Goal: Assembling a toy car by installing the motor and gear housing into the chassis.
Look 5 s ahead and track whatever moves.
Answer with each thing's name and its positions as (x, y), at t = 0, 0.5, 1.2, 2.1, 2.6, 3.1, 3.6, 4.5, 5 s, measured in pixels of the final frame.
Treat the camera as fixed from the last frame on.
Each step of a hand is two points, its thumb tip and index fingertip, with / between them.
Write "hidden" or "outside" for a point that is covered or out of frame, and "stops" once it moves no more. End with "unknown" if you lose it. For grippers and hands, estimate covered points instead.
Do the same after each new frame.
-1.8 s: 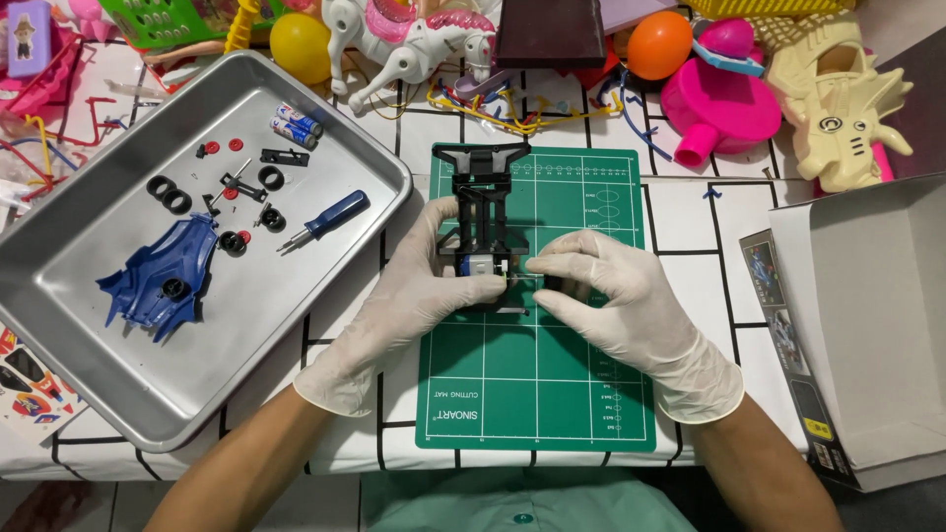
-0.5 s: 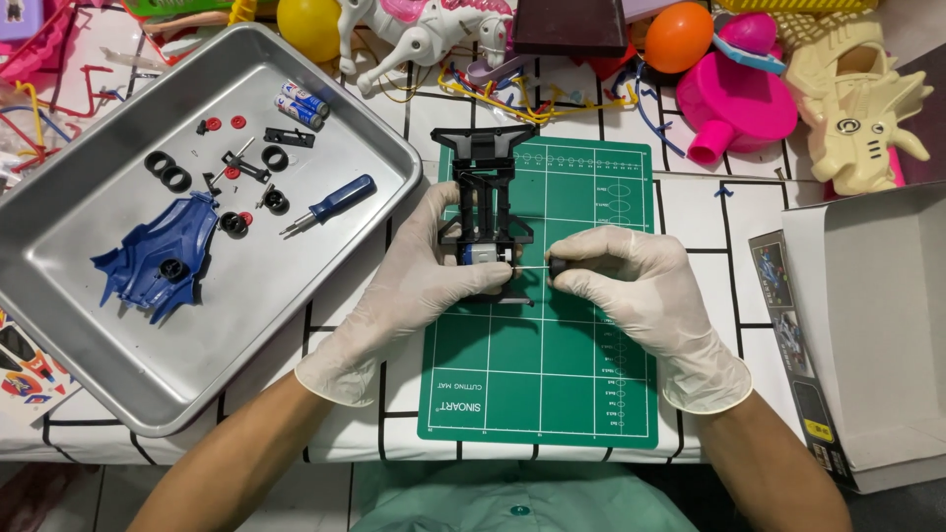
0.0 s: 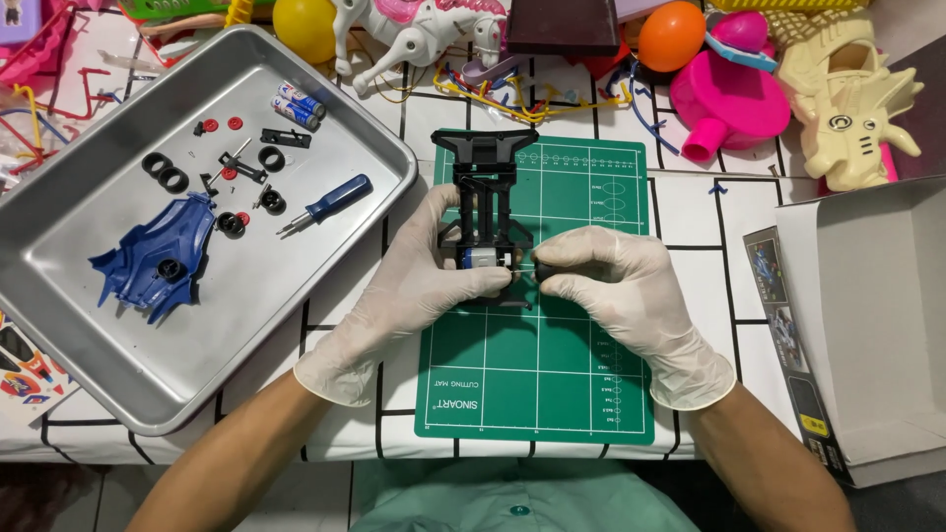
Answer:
left hand: (508, 276)/(484, 209) (508, 275)/(483, 202) (509, 276)/(485, 207) (508, 277)/(487, 206) (511, 280)/(490, 212) (513, 281)/(493, 216) (515, 281)/(495, 215) (515, 278)/(501, 205) (485, 279)/(491, 189)

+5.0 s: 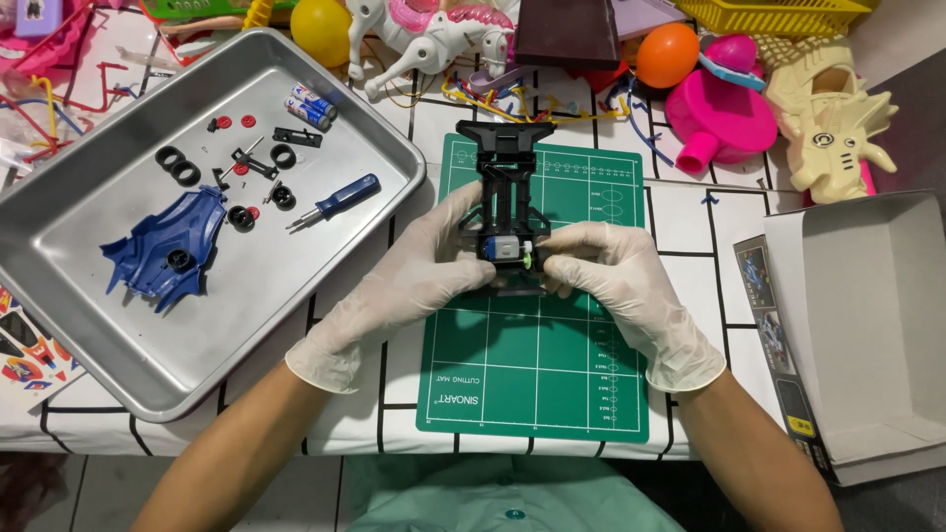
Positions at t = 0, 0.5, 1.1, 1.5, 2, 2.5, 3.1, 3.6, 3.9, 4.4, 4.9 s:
left hand: (491, 273)/(498, 189) (480, 244)/(504, 192) (513, 244)/(514, 202) (513, 250)/(509, 206) (512, 250)/(507, 206) (513, 252)/(508, 206) (525, 252)/(521, 199) (519, 283)/(508, 207) (516, 282)/(507, 208) (517, 280)/(502, 206) (523, 276)/(510, 209)
right hand: (541, 266)/(537, 243) (544, 269)/(544, 241) (540, 269)/(537, 241) (543, 268)/(540, 250) (549, 271)/(545, 252) (551, 277)/(546, 256) (542, 289)/(538, 267) (533, 289)/(533, 261) (529, 285)/(530, 265) (528, 294)/(526, 265) (528, 283)/(527, 256)

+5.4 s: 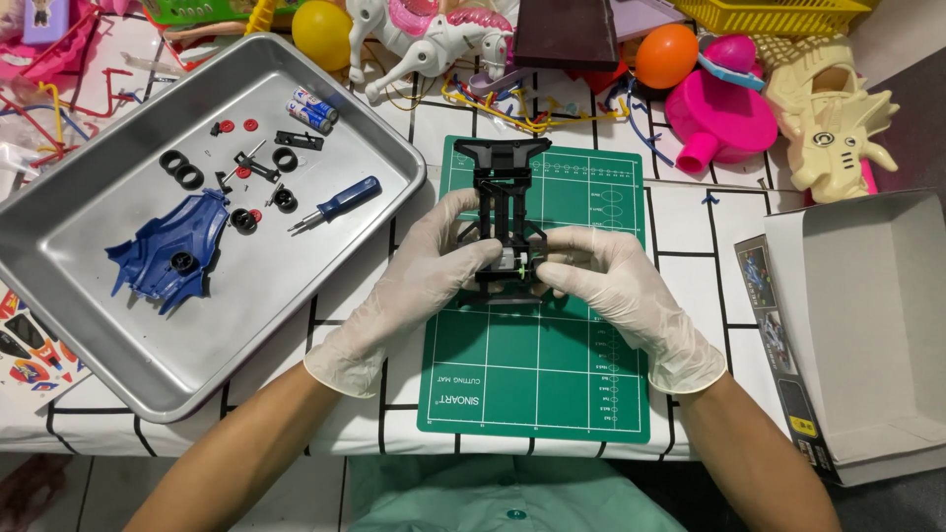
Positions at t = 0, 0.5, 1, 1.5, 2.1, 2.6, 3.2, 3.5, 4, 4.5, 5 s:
black toy car chassis with motor: (503, 219) (516, 226) (522, 225) (548, 206) (557, 196) (561, 197) (588, 179) (588, 178) (578, 185) stops
black toy wheel: (242, 222) (242, 222) (242, 222) (242, 222) (246, 220) (405, 221) (530, 233) (523, 224) (526, 234) (526, 236) (531, 240)
left hand: (508, 244)/(503, 208) (522, 251)/(522, 215) (515, 242)/(517, 205) (437, 181)/(445, 164) (237, 230)/(247, 192) (431, 237)/(436, 199) (522, 242)/(526, 209) (519, 241)/(516, 206) (532, 254)/(527, 217) (532, 256)/(528, 220) (530, 239)/(538, 222)
right hand: (538, 273)/(528, 242) (529, 273)/(531, 227) (528, 272)/(534, 232) (556, 247)/(563, 212) (566, 239)/(575, 207) (571, 241)/(579, 208) (593, 224)/(598, 195) (594, 229)/(601, 198) (588, 235)/(594, 204) stops

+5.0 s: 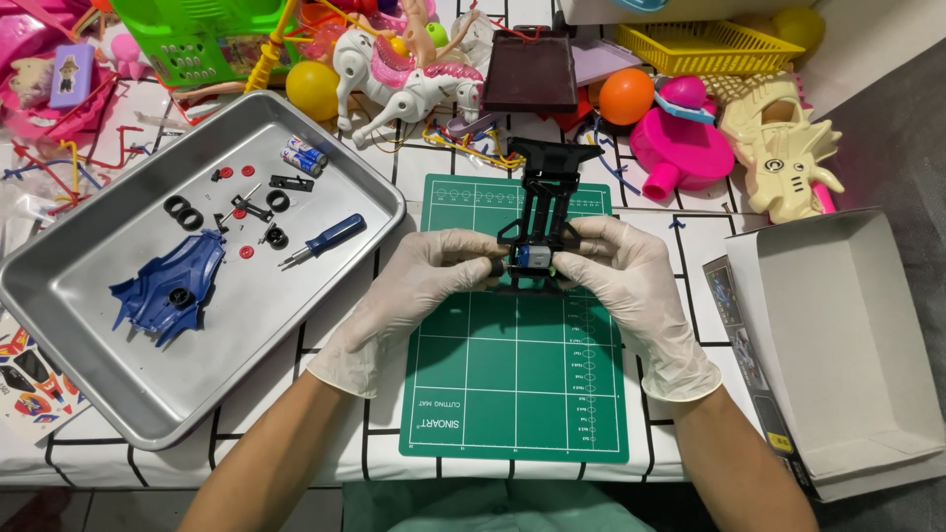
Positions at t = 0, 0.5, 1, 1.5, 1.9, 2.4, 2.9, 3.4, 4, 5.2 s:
black toy car chassis with motor: (544, 217) (538, 219) (533, 224) (537, 234) (534, 236) (533, 239) (530, 241) (530, 240) (538, 235) (525, 228)
black toy wheel: (498, 265) (498, 270) (493, 268) (492, 274) (493, 278) (495, 283) (496, 286) (501, 283) (503, 274) (492, 272)
left hand: (499, 263)/(508, 248) (500, 266)/(508, 259) (494, 262)/(504, 256) (495, 265)/(503, 259) (497, 271)/(504, 264) (500, 280)/(504, 268) (502, 285)/(505, 270) (504, 283)/(509, 267) (510, 272)/(502, 263) (494, 268)/(492, 202)
right hand: (556, 260)/(562, 229) (556, 255)/(556, 227) (569, 256)/(554, 230) (575, 263)/(561, 268) (572, 267)/(568, 278) (571, 272)/(568, 281) (572, 273)/(568, 281) (568, 271)/(573, 283) (570, 270)/(577, 274) (570, 264)/(554, 253)

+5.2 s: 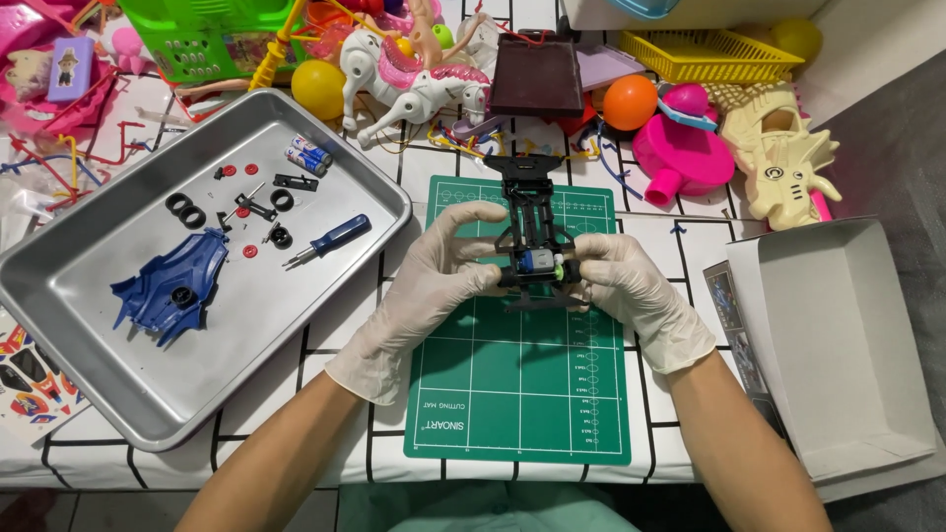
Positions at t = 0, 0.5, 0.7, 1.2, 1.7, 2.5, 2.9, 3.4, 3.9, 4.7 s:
black toy car chassis with motor: (534, 231) (535, 237) (537, 239) (542, 244) (541, 251) (539, 253) (540, 239) (534, 236) stops
black wheel with metal axle: (571, 270) (578, 280) (586, 277) (583, 287) (586, 294) (584, 296) (581, 280) (569, 277) stops
black toy wheel: (506, 275) (510, 286) (514, 292) (515, 296) (517, 303) (516, 307) (510, 286) (507, 283) (506, 274) (504, 270)
left hand: (505, 270)/(502, 205) (515, 289)/(519, 250) (519, 296)/(524, 255) (519, 303)/(524, 263) (519, 310)/(527, 273) (521, 314)/(529, 279) (521, 296)/(531, 258) (519, 297)/(525, 255) (511, 287)/(520, 250) (508, 276)/(515, 244)
right hand: (576, 267)/(560, 256) (568, 281)/(564, 269) (592, 278)/(583, 281) (567, 285)/(572, 280) (570, 293)/(577, 286) (572, 294)/(576, 286) (577, 279)/(577, 273) (572, 280)/(560, 261) (564, 285)/(561, 263) (559, 289)/(562, 262)

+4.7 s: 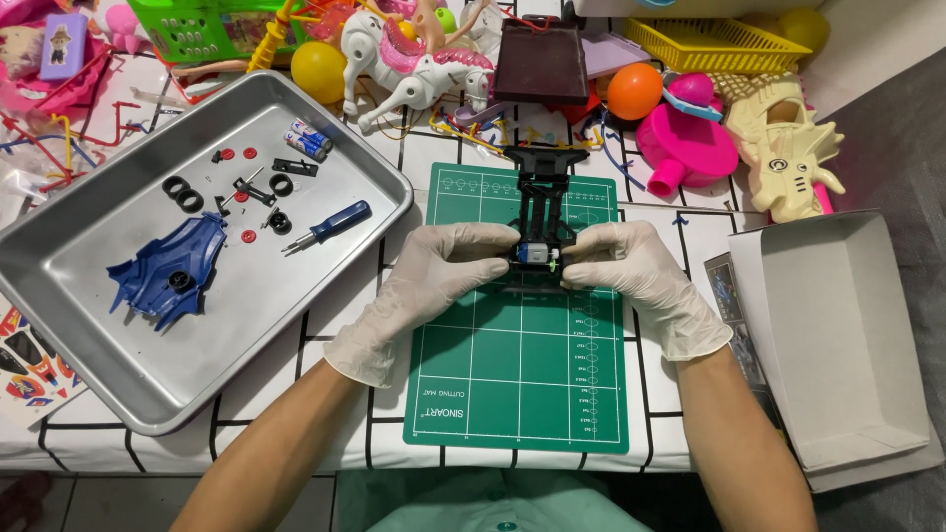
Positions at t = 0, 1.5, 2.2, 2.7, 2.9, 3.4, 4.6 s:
black toy car chassis with motor: (540, 219) (539, 225) (539, 232) (532, 242) (533, 239) (526, 248) (531, 251)
black wheel with metal axle: (565, 265) (566, 265) (567, 271) (555, 277) (557, 276) (553, 286) (556, 292)
left hand: (511, 264)/(518, 232) (514, 265)/(524, 235) (515, 271)/(523, 241) (527, 284)/(511, 262) (526, 279)/(499, 253) (530, 283)/(501, 220) (536, 288)/(516, 224)
right hand: (561, 279)/(564, 251) (565, 273)/(554, 251) (570, 248)/(560, 241) (558, 265)/(549, 259) (559, 262)/(550, 256) (542, 264)/(541, 248) (527, 272)/(532, 242)

